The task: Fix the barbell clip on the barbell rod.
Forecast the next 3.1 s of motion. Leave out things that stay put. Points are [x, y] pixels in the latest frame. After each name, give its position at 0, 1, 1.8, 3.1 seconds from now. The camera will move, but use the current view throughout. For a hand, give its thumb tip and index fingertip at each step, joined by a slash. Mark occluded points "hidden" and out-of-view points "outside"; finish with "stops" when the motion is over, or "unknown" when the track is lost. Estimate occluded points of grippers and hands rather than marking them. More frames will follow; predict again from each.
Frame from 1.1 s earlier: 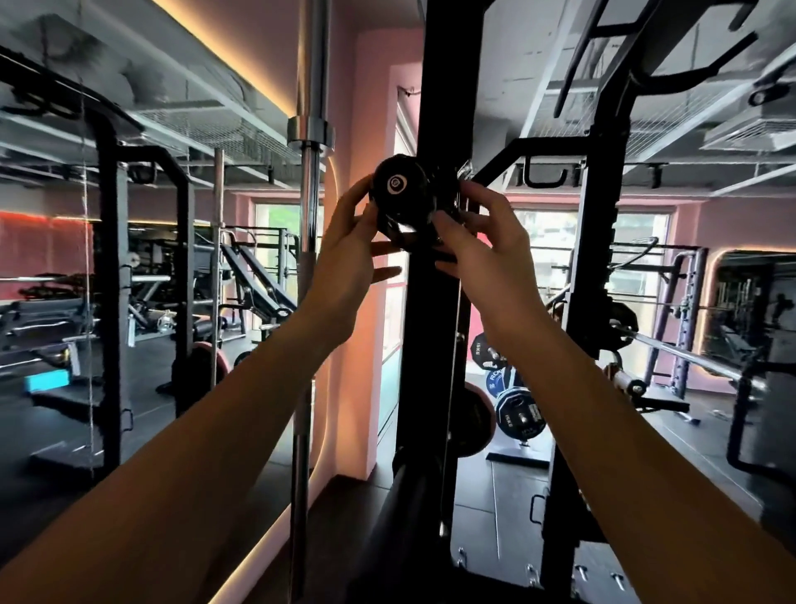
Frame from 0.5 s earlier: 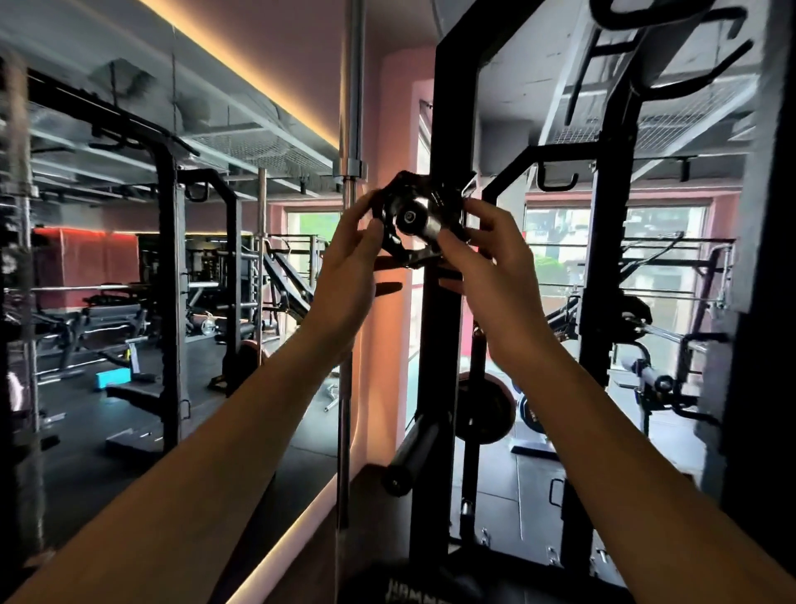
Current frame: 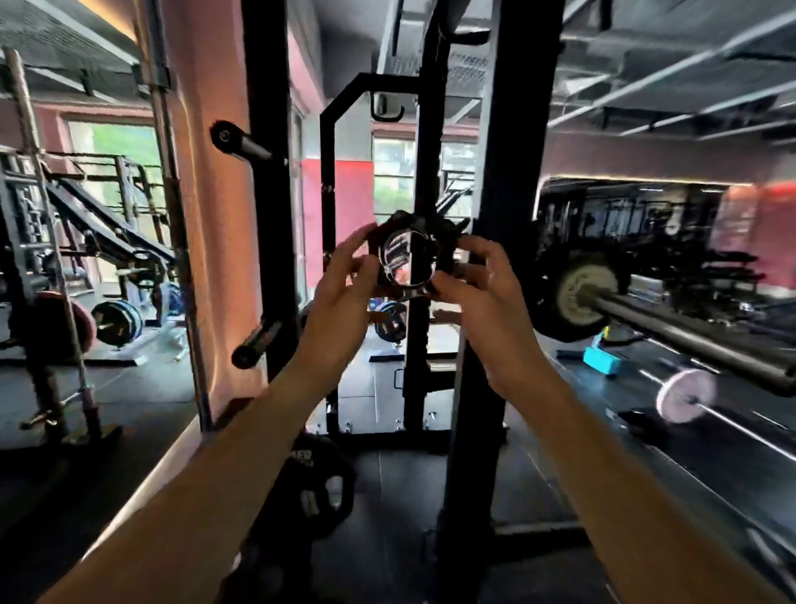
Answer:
black barbell clip: [410, 257] [784, 373] [686, 322] [591, 293]
left hand: [373, 258]/[379, 226] [758, 381]/[757, 344] [665, 344]/[664, 317] [575, 308]/[575, 289]
right hand: [427, 273]/[446, 242] [795, 391]/outside [704, 347]/[701, 328] [608, 306]/[611, 298]

